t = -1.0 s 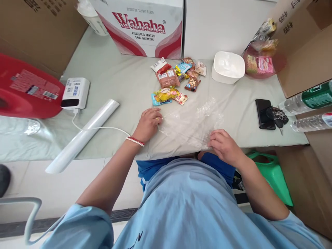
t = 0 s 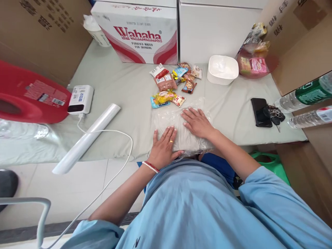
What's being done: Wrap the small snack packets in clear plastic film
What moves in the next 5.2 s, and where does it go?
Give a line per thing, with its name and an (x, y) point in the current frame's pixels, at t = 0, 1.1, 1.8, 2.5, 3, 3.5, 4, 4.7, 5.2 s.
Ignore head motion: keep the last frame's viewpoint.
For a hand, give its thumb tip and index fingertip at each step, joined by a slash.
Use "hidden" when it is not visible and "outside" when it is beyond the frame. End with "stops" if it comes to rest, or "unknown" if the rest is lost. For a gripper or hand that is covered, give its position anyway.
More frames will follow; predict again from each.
clear plastic film sheet: (182, 129) (189, 131) (185, 128) stops
yellow snack packet: (164, 97) (164, 97) (199, 75) (208, 87) stops
reddish-brown snack packet: (165, 82) (165, 82) (165, 82) (161, 77) (175, 125) stops
light blue snack packet: (156, 103) (156, 103) (156, 103) (156, 103) (156, 103) (157, 99) (161, 89) (187, 129) (186, 128)
left hand: (182, 150)/(178, 130) (172, 125)/(171, 115) stops
right hand: (185, 122)/(183, 114) (210, 118)/(210, 108) (202, 83)/(201, 75) (169, 85)/(162, 73) (185, 132)/(180, 118) (166, 104)/(154, 100) (168, 87)/(163, 86) (187, 137)/(181, 120) (189, 135)/(179, 122)

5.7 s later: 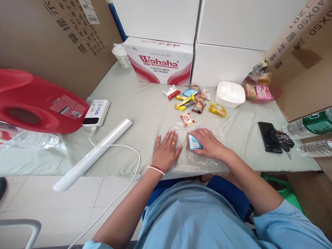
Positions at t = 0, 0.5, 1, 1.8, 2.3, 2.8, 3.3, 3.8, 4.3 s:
clear plastic film sheet: (196, 145) (196, 145) (196, 145) (196, 145) (197, 141) (194, 139) (196, 139) stops
light blue snack packet: (195, 142) (195, 143) (195, 143) (198, 142) (198, 142) (198, 142) (201, 142) (197, 140) (198, 141)
left hand: (181, 146)/(179, 133) (181, 146)/(179, 134) (181, 146)/(179, 134) (166, 166)/(181, 153) (172, 150)/(173, 151) (177, 158)/(184, 151) (197, 145)/(199, 142) (197, 147)/(199, 145) (191, 144)/(192, 143)
right hand: (195, 150)/(189, 134) (194, 153)/(190, 134) (193, 149)/(188, 135) (217, 178)/(214, 149) (220, 142)/(218, 143) (213, 131)/(211, 126) (196, 129)/(197, 124) (205, 143)/(201, 146) (204, 152)/(199, 155)

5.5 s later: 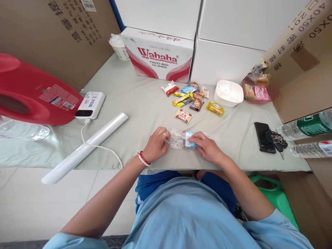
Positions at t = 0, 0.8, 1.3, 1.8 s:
clear plastic film sheet: (189, 140) (192, 138) (203, 138) (208, 138)
light blue snack packet: (190, 140) (189, 139) (197, 136) (199, 138)
left hand: (166, 143)/(170, 143) (181, 141)/(180, 141) (191, 141)/(199, 141) (196, 138)/(196, 140)
right hand: (201, 147)/(187, 140) (195, 150)/(184, 146) (199, 156)/(190, 146) (220, 122)/(218, 122)

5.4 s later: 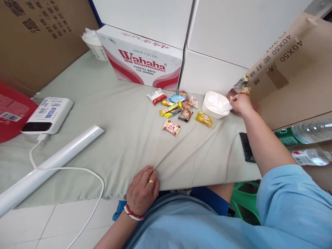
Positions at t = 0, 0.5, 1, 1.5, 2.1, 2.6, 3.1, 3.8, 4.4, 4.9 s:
clear plastic film sheet: hidden (193, 164) (182, 168) (186, 168) (186, 172) (186, 174) (181, 172) (180, 176) (184, 183) (186, 186)
left hand: (154, 177)/(160, 173) (171, 167)/(178, 167) (177, 169)/(173, 169) (183, 177)/(183, 178) (188, 177)/(184, 181) (180, 180)/(183, 181) (175, 179)/(179, 179) (182, 179)/(174, 167) (178, 176)/(176, 174) (181, 184)/(180, 173)

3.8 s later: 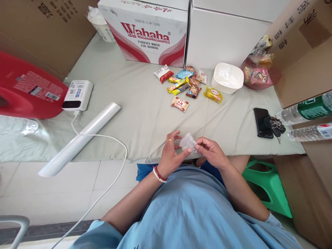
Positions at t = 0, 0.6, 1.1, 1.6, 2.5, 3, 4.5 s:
clear plastic film sheet: (187, 143) (191, 149) (192, 151) (186, 137) (186, 142) (183, 138) (179, 135)
left hand: (188, 145)/(181, 137) (184, 141)/(184, 142) (188, 149)/(186, 141) (177, 139)/(174, 139) (184, 142)/(176, 130) (163, 128)/(166, 137) (192, 146)/(187, 150)
right hand: (195, 145)/(196, 149) (197, 139)/(194, 143) (196, 144)/(198, 148) (189, 147)/(188, 150) (197, 143)/(200, 147) (208, 142)/(209, 146) (193, 144)/(192, 136)

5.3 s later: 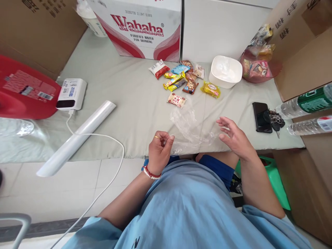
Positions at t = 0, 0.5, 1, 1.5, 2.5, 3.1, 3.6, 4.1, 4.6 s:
clear plastic film sheet: (191, 129) (178, 134) (181, 128) (182, 129) (181, 130) (175, 130) stops
red and white snack packet: (159, 69) (159, 69) (159, 69) (159, 69) (159, 69) (159, 69) (158, 68) (154, 82) (173, 130)
left hand: (173, 136)/(169, 139) (181, 146)/(166, 130) (152, 122)/(153, 125) (165, 127)/(169, 124) (167, 127)/(163, 114) (164, 133)/(161, 120) stops
right hand: (214, 137)/(215, 120) (189, 134)/(186, 135) (207, 119)/(208, 121) (206, 122)/(207, 123) (193, 115)/(196, 106) (176, 105)/(169, 100) (168, 74)/(163, 64) (157, 79)/(154, 79) (174, 134)/(175, 127)

